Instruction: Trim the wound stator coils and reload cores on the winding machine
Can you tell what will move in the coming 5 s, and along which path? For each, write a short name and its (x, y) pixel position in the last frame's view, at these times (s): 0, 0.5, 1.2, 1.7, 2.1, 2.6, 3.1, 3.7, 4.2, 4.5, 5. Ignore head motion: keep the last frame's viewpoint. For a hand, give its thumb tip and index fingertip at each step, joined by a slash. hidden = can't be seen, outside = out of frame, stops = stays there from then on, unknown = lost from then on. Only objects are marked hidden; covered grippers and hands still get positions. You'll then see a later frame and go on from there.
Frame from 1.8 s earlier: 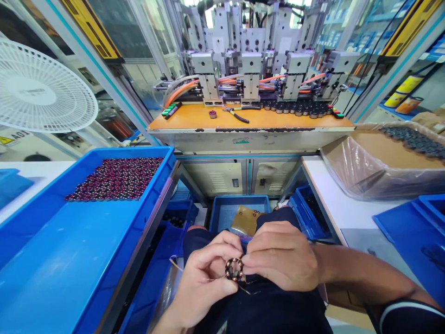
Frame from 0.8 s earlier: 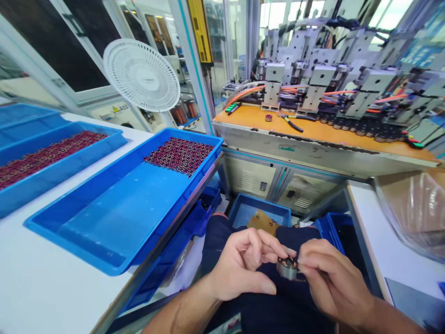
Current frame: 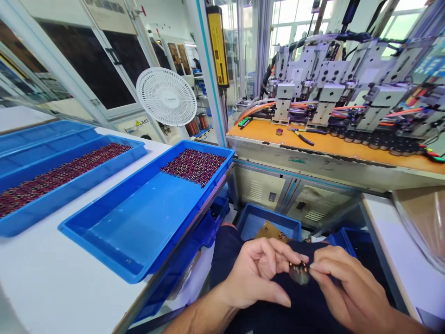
copper-wound stator coil: (300, 273) (295, 262) (293, 255) (300, 252) (304, 255) (303, 252) (299, 242) (304, 250) (302, 249) (292, 249) (271, 227)
left hand: (295, 327)/(273, 275) (296, 284)/(288, 260) (296, 286)/(281, 259) (295, 261)/(297, 254) (300, 262)/(290, 247) (300, 264)/(298, 250) (295, 261)/(294, 235) (298, 260)/(304, 247) (290, 257)/(303, 250) (284, 261)/(299, 256) (267, 237)/(274, 232)
right hand: (318, 267)/(313, 273) (319, 265)/(311, 268) (315, 257)/(310, 260) (318, 255)/(315, 262) (319, 250)/(321, 261) (311, 264)/(299, 261) (308, 250)/(307, 242) (311, 257)/(309, 259) (330, 275)/(320, 272) (306, 254)/(308, 269) (303, 138)/(307, 127)

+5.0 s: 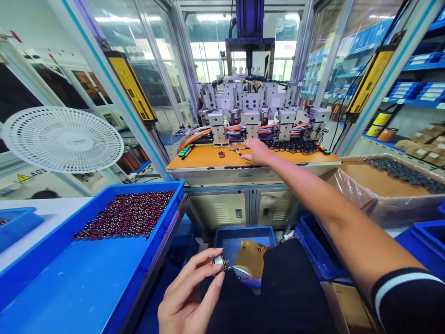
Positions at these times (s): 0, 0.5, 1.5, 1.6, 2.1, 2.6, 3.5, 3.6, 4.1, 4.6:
copper-wound stator coil: (220, 263) (202, 257) (229, 267) (230, 268) (230, 267) (226, 268) (230, 275) (229, 275) (223, 269) (207, 270)
green and black wire cutters: (241, 152) (246, 156) (256, 285) (256, 285) (259, 284) (270, 285) (261, 295) (261, 296) (261, 267) (240, 241)
left hand: (220, 277)/(222, 269) (202, 268)/(204, 261) (227, 279)/(230, 270) (226, 282)/(231, 272) (226, 279)/(231, 270) (225, 281)/(205, 267) (225, 293)/(211, 274) (225, 292)/(211, 274) (221, 280)/(217, 272) (208, 271)/(203, 262)
right hand: (241, 157)/(242, 147) (243, 163)/(251, 157) (271, 312)/(244, 274) (271, 312)/(245, 275) (270, 315)/(249, 298) (291, 318)/(262, 270) outside/(250, 316) outside/(254, 321) (270, 296)/(251, 278) (250, 255)/(233, 236)

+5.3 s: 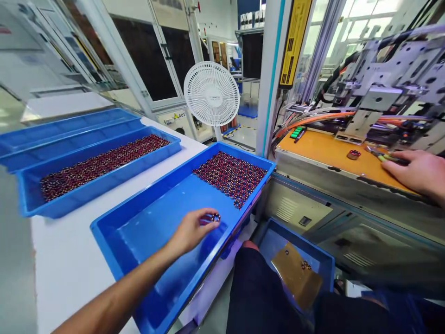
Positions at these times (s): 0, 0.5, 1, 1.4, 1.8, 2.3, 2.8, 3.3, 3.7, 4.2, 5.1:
red-wound stator coil: (354, 155) (354, 155) (354, 155) (354, 155) (351, 151) (373, 270) outside outside outside outside outside
green and black wire cutters: (384, 158) (381, 158) (379, 159) (384, 159) (372, 159) (407, 167) (414, 172) stops
left hand: (219, 223)/(220, 216) (236, 205)/(233, 199) (237, 205)/(234, 197) (315, 155)/(310, 140) (371, 147)/(360, 140) (422, 301)/(383, 231) outside outside outside outside outside

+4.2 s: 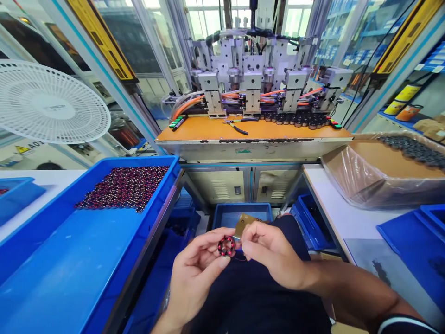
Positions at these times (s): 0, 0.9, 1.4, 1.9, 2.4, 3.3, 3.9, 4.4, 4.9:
red-wound stator coil: (227, 247) (238, 254) (249, 270) (240, 264) (239, 269) (234, 275) (235, 269) (240, 261) (245, 270)
left hand: (228, 256)/(223, 238) (241, 264)/(236, 247) (253, 283)/(255, 250) (242, 276)/(242, 255) (243, 281)/(243, 254) (231, 304)/(241, 266) (237, 291)/(244, 260) (240, 270)/(243, 256) (222, 305)/(220, 279)
right hand: (241, 243)/(247, 250) (248, 253)/(253, 256) (237, 264)/(241, 259) (244, 258)/(249, 258) (249, 259)/(247, 266) (257, 269)/(248, 258) (249, 273)/(245, 269) (251, 262)/(249, 264) (255, 260)/(251, 267)

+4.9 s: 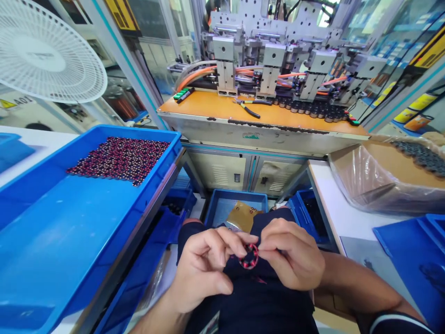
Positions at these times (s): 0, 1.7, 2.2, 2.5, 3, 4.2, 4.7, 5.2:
red-wound stator coil: (249, 256) (236, 251) (236, 248) (230, 254) (243, 239) (251, 241) (241, 230) (235, 231)
left hand: (228, 290)/(226, 263) (231, 319)/(215, 255) (235, 265)/(239, 247) (207, 272)/(211, 236) (217, 225)/(252, 250) (239, 231)/(263, 228) (244, 244)/(233, 227) (241, 248)/(230, 229)
right hand: (263, 248)/(259, 254) (258, 253)/(254, 250) (256, 256)/(250, 259) (251, 242)/(246, 251) (258, 248)/(253, 250) (258, 238)/(256, 244) (255, 235)/(256, 243) (237, 252)/(229, 239)

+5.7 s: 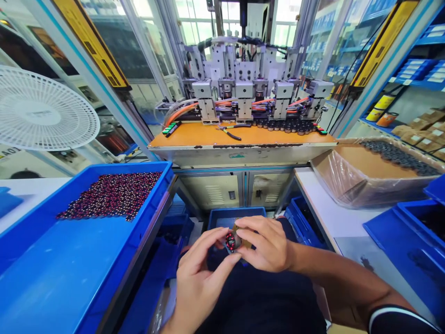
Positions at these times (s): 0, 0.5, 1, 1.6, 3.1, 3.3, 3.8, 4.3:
red-wound stator coil: (231, 241) (230, 240) (229, 246) (234, 252) (180, 243) (196, 241) (208, 245) (206, 245)
green and black wire cutters: (230, 132) (230, 132) (230, 132) (230, 132) (249, 185) (250, 250) (246, 265) (243, 265)
left hand: (235, 255)/(227, 233) (231, 251)/(229, 234) (231, 255)/(230, 244) (231, 265)/(235, 255) (178, 254)/(174, 250) (194, 253)/(191, 248) (207, 257)/(206, 250) (205, 256)/(203, 250)
right hand: (238, 245)/(237, 236) (253, 251)/(248, 251) (260, 241)/(258, 246) (243, 248)/(246, 253) (252, 197)/(240, 182) (257, 276)/(237, 241) (263, 302)/(227, 255) (259, 298)/(225, 255)

